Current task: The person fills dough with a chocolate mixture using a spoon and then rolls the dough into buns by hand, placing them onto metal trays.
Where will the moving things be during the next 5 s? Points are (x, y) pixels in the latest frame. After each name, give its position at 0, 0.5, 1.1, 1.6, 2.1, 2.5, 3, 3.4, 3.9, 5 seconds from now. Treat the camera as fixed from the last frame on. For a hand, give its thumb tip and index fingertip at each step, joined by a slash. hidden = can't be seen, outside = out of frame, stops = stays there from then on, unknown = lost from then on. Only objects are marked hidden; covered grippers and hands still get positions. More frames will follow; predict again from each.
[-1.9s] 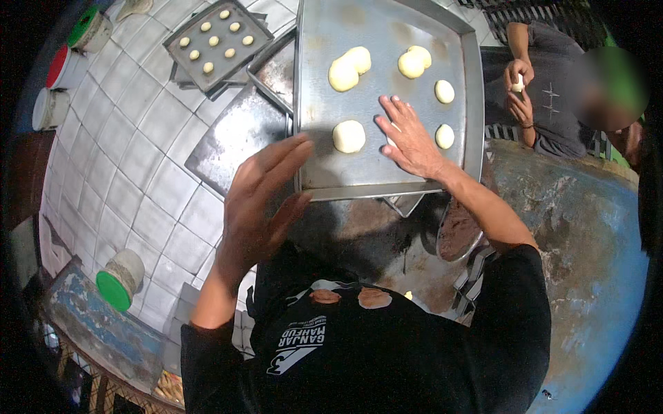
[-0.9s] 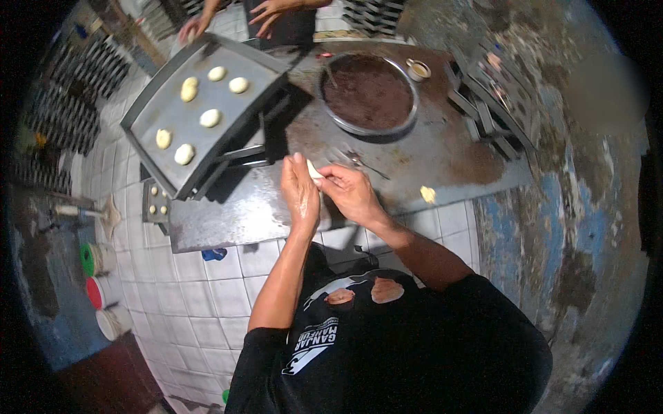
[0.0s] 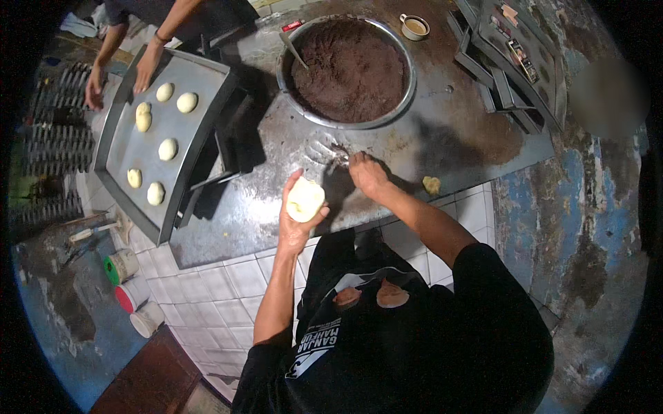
metal spoon: (348, 159) (352, 116) (330, 138) (366, 170) (381, 178) stops
pale dough ball: (305, 200) (283, 137) (318, 121) (355, 181) (383, 226) (376, 253) (366, 232) (304, 228) (175, 217) (117, 157)
left hand: (329, 210)/(305, 177) (298, 141)/(285, 124) (318, 126)/(301, 112) (380, 189)/(357, 161) (403, 222)/(393, 195) (371, 242)/(370, 234) (380, 233)/(350, 196) (300, 225)/(306, 199) (156, 240)/(154, 224) (142, 250)/(137, 240)
right hand: (361, 171)/(359, 163) (361, 123)/(367, 124) (344, 159)/(339, 147) (380, 190)/(370, 171) (398, 214)/(394, 198) (385, 252)/(380, 245) (401, 207)/(396, 190) (323, 242)/(307, 217) (151, 216)/(160, 220) (140, 195)/(136, 181)

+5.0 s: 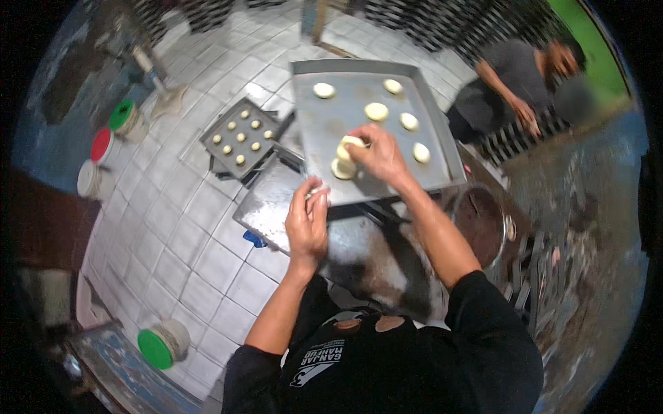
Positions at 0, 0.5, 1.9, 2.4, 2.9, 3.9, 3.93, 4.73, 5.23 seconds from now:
metal spoon: (460, 300) (460, 300) (441, 235) (441, 256) hidden hidden hidden hidden hidden
pale dough ball: (350, 146) (438, 306) (429, 226) (442, 237) (463, 286) (458, 331) (454, 331) (413, 297) (430, 292)
left hand: (323, 198)/(316, 181) (438, 289)/(435, 296) (434, 236)/(432, 222) (439, 238)/(439, 227) (458, 297)/(459, 279) (464, 328)/(460, 318) (463, 326)/(458, 317) (421, 293)/(423, 260) (424, 271)/(441, 255)
right hand: (349, 157)/(352, 142) (432, 312)/(431, 305) (451, 241)/(447, 241) (452, 278)/(453, 266) (468, 300)/(472, 287) (468, 326)/(488, 307) (473, 324)/(493, 305) (418, 293)/(425, 273) (419, 292)/(428, 293)

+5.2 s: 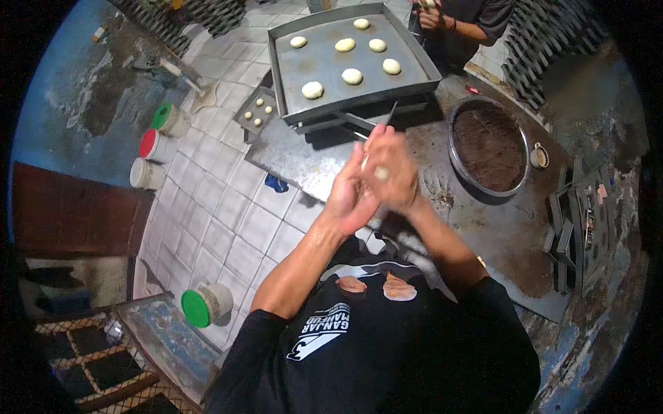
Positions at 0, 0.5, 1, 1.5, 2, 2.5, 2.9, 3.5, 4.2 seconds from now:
pale dough ball: (367, 164) (310, 128) (301, 66) stops
left hand: (356, 141)/(392, 135) (299, 128)/(329, 126) (240, 135)/(242, 126) (240, 128)/(243, 117) (243, 146)/(246, 138) (236, 165)/(239, 160) (284, 179)/(287, 173) (272, 257)/(271, 257) (269, 266)/(271, 269)
right hand: (360, 169)/(371, 169) (303, 135)/(310, 130) (300, 72)/(300, 58) (291, 67)/(298, 52) (298, 51)/(299, 41) (271, 32)/(281, 21) (334, 205)/(334, 206) (372, 321)/(372, 321) (369, 289)/(373, 291)

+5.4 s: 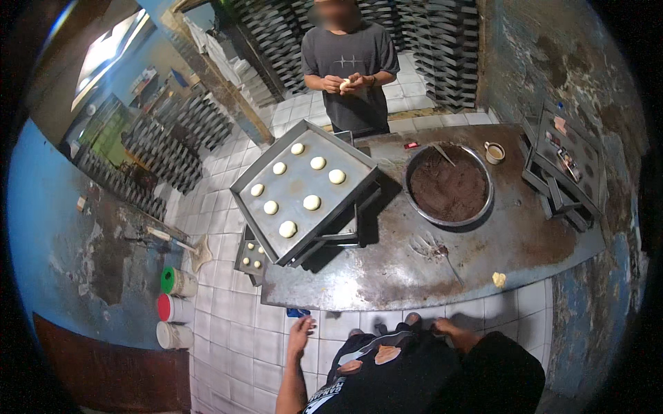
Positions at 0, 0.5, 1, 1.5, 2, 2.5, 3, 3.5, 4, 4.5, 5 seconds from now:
square metal baking tray: (298, 188) (298, 188) (298, 188) (298, 188) (299, 193) (303, 191) (294, 195) (219, 228) (241, 248) (266, 247) (254, 250)
left hand: (309, 320)/(311, 317) (267, 263)/(271, 259) (286, 241)/(286, 240) (289, 244)/(286, 243) (288, 245)/(287, 243) (290, 244)/(291, 242) (268, 250)/(274, 251) (206, 276)/(210, 278) (229, 281)/(231, 279) (245, 273)/(244, 274) (239, 267)/(242, 265)
right hand: (432, 330)/(432, 328) (422, 316)/(425, 315) (420, 333)/(420, 334) (406, 328)/(408, 330) (406, 331)/(410, 332) (411, 332)/(412, 331) (404, 322)/(405, 323) (382, 321)/(385, 323) (363, 345)/(368, 350) (365, 351)/(370, 356) (277, 282)/(279, 286)

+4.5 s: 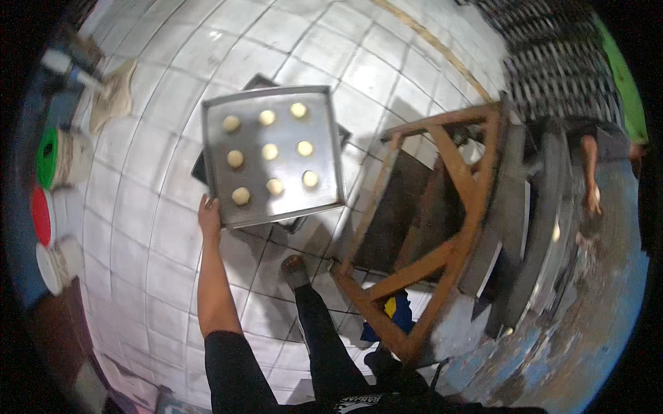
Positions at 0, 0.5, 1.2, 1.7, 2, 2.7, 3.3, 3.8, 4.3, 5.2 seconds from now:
square metal baking tray: (271, 154) (375, 252) stops
metal spoon: (514, 311) (514, 311) (514, 311) (514, 311) (514, 311) (514, 311) (514, 311) (514, 311) (530, 306) (545, 296)
pale dough ball: (534, 282) (534, 282) (522, 339) (517, 349) (498, 350) (509, 319) (539, 321) (509, 336) (534, 312) (538, 289)
left hand: (214, 202)/(205, 196) (344, 301)/(335, 284) (531, 344)/(527, 333) (530, 347)/(524, 341) (499, 345)/(498, 338) (514, 322)/(512, 317) (548, 322)/(542, 325) (504, 334)/(504, 328) (532, 316)/(536, 305) (540, 291)/(544, 284)
right hand: (450, 374)/(447, 375) (492, 365)/(485, 366) (528, 350)/(530, 341) (525, 358)/(527, 348) (508, 351)/(511, 347) (516, 337)/(516, 334) (539, 327)/(540, 321) (518, 331)/(516, 329) (526, 314)/(523, 310) (538, 304)/(541, 298)

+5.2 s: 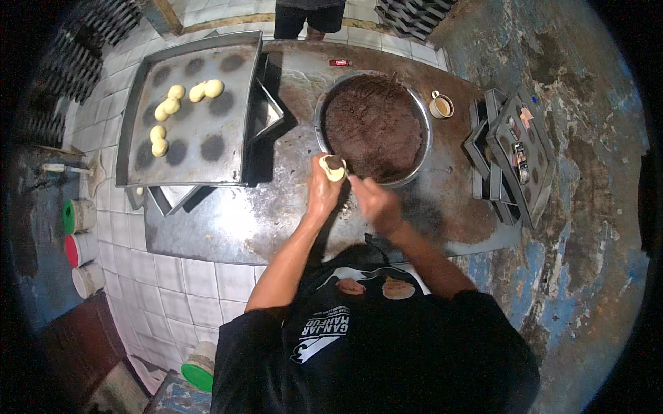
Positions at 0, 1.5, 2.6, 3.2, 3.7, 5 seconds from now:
metal spoon: (347, 174) hidden hidden hidden hidden (355, 214)
pale dough ball: (333, 168) (383, 302) (209, 146) stops
pale dough ball: (160, 148) (160, 148) (160, 148) (160, 148) (161, 191) (317, 224)
left hand: (340, 170)/(327, 155) (389, 282)/(387, 258) (164, 210)/(162, 194) (146, 227)/(147, 215) (151, 220)/(152, 208) (333, 234)/(326, 215)
right hand: (355, 194)/(351, 180) (407, 280)/(421, 251) (218, 150)/(222, 130) (197, 140)/(197, 116) (170, 192)/(179, 185) (362, 226)/(364, 222)

